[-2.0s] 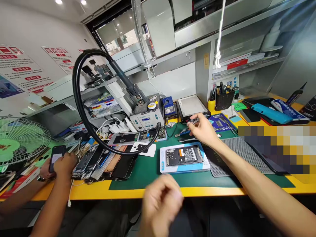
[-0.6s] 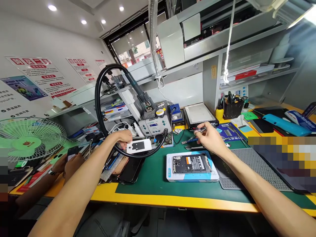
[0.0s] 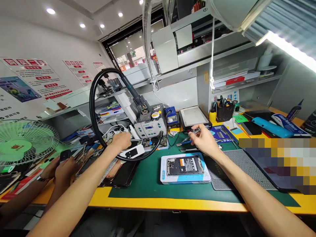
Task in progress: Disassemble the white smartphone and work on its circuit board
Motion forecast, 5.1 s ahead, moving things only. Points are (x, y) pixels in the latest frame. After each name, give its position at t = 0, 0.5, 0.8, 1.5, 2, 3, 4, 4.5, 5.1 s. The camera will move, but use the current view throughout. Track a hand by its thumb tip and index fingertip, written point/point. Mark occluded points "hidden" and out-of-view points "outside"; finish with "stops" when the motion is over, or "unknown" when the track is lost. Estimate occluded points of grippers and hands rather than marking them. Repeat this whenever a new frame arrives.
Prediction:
opened smartphone with exposed battery: (185, 165) (184, 165) (181, 165) (174, 159) (173, 150) (165, 151) stops
long metal tweezers: (195, 132) (194, 138) (209, 144) (215, 148) hidden hidden (198, 114) (189, 146) (193, 149)
left hand: (133, 140)/(131, 137) (170, 176)/(171, 157) (169, 177)/(169, 154) (163, 160)/(157, 142) (156, 140)/(165, 134) (158, 135)/(172, 140) (154, 134)/(170, 141) (153, 135)/(168, 135) (155, 134)/(169, 134)
right hand: (189, 133)/(191, 129) (192, 132)/(191, 123) (211, 151)/(203, 146) (212, 153)/(209, 147) (174, 167)/(174, 146) (199, 120)/(201, 122) (197, 126)/(198, 128) (172, 144)/(173, 147) (174, 146)/(174, 147)

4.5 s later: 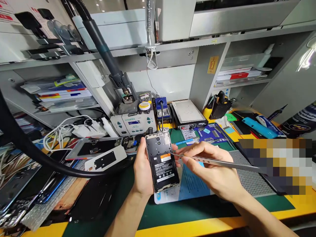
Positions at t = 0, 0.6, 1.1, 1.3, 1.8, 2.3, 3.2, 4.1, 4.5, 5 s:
long metal tweezers: (217, 163) (220, 167) (210, 188) (205, 191) (209, 168) (210, 172) (210, 151) (209, 155) (207, 160) (208, 159)
left hand: (147, 138)/(171, 138) (150, 137)/(171, 137) (149, 138)/(172, 140) (149, 139)/(172, 142) (151, 137)/(169, 141) (170, 149)/(172, 142) (171, 154)/(173, 148) (168, 154)/(172, 149) (166, 152)/(175, 150) (168, 153)/(171, 148)
right hand: (184, 157)/(187, 161) (184, 157)/(185, 159) (181, 166)/(178, 167) (181, 163)/(175, 167) (179, 156)/(178, 158) (180, 158)/(178, 159) (185, 152)/(190, 153) (183, 158)/(189, 159) (182, 159)/(187, 161) (183, 162)/(191, 165)

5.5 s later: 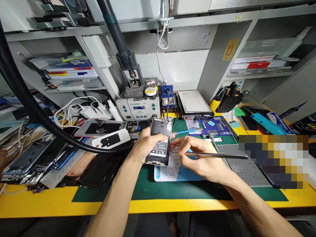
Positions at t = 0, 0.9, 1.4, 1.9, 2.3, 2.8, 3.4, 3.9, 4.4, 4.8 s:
opened smartphone with exposed battery: (159, 142) (156, 139) (156, 138) (153, 135) (154, 131) stops
long metal tweezers: (211, 155) (211, 161) (205, 158) (209, 166) (209, 175) (203, 170) (204, 180) (194, 187) (211, 167) (206, 183)
left hand: (168, 138)/(171, 134) (164, 134)/(167, 131) (164, 132)/(167, 131) (159, 128)/(161, 124) (155, 126)/(162, 123) (142, 120)/(164, 120) (141, 123)/(162, 122) (140, 123)/(161, 122) (139, 121)/(161, 118) (141, 120)/(160, 119)
right hand: (182, 157)/(185, 159) (181, 161)/(184, 167) (177, 160)/(180, 163) (177, 155)/(180, 160) (177, 158)/(177, 160) (169, 165)/(168, 164) (167, 167)/(163, 165) (168, 172)/(161, 166) (176, 156)/(175, 159) (176, 163)/(171, 160)

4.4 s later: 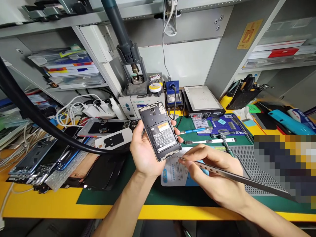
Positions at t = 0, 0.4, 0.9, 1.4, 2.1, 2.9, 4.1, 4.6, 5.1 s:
opened smartphone with exposed battery: (159, 131) (160, 131) (160, 132) (160, 132) (161, 131) (172, 136) (182, 143) (182, 145) (185, 146)
long metal tweezers: (232, 177) (226, 196) (224, 198) (216, 198) (220, 199) (255, 172) (248, 140) (255, 149) (252, 148)
left hand: (144, 120)/(168, 118) (146, 120)/(168, 118) (146, 120)/(167, 120) (145, 121)/(168, 119) (144, 121)/(169, 119) (156, 121)/(184, 124) (171, 125)/(193, 127) (170, 125)/(195, 129) (172, 127)/(197, 132)
right hand: (187, 160)/(186, 164) (186, 168)/(182, 166) (185, 168)/(181, 166) (185, 169)/(178, 166) (188, 172)/(179, 170) (204, 153)/(203, 148) (212, 130)/(205, 129) (212, 131)/(204, 122) (210, 131)/(205, 127)

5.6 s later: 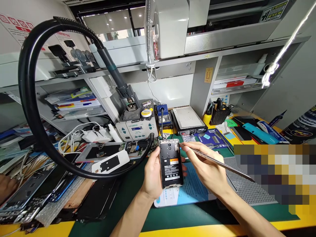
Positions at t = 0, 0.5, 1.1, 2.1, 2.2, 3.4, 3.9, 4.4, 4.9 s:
long metal tweezers: (218, 163) (212, 153) (221, 145) (219, 146) (216, 149) (211, 150) (214, 147) (214, 148) (209, 146)
left hand: (160, 147)/(179, 147) (162, 148)/(181, 154) (167, 149)/(184, 158) (162, 146)/(182, 156) (161, 145)/(182, 155) (165, 148)/(182, 156) (167, 149)/(185, 161) (166, 148)/(181, 154) (168, 152)/(179, 158)
right hand: (186, 149)/(183, 145) (188, 146)/(186, 148) (192, 146)/(191, 150) (190, 148)/(190, 151) (187, 150)/(187, 153) (187, 152)/(187, 156) (190, 155)/(188, 159) (188, 154)/(188, 157) (188, 145)/(187, 148)

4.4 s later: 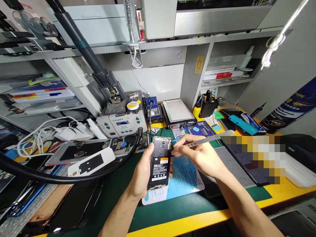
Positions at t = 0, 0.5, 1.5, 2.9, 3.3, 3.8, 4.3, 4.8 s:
opened smartphone with exposed battery: (159, 163) (155, 158) (156, 157) (153, 160) stops
long metal tweezers: (204, 140) (199, 139) (208, 161) (194, 145) (194, 146) (196, 150) (197, 143) (196, 143)
left hand: (154, 143)/(171, 148) (156, 147)/(168, 153) (165, 152)/(166, 146) (154, 146)/(167, 154) (138, 139)/(167, 150) (144, 138)/(165, 148) (137, 138)/(163, 143) (137, 138)/(164, 145)
right hand: (178, 148)/(178, 151) (177, 139)/(176, 142) (172, 151)/(172, 150) (170, 143)/(171, 147) (169, 143)/(170, 147) (168, 145)/(168, 147) (171, 143)/(170, 145) (172, 142)/(170, 145)

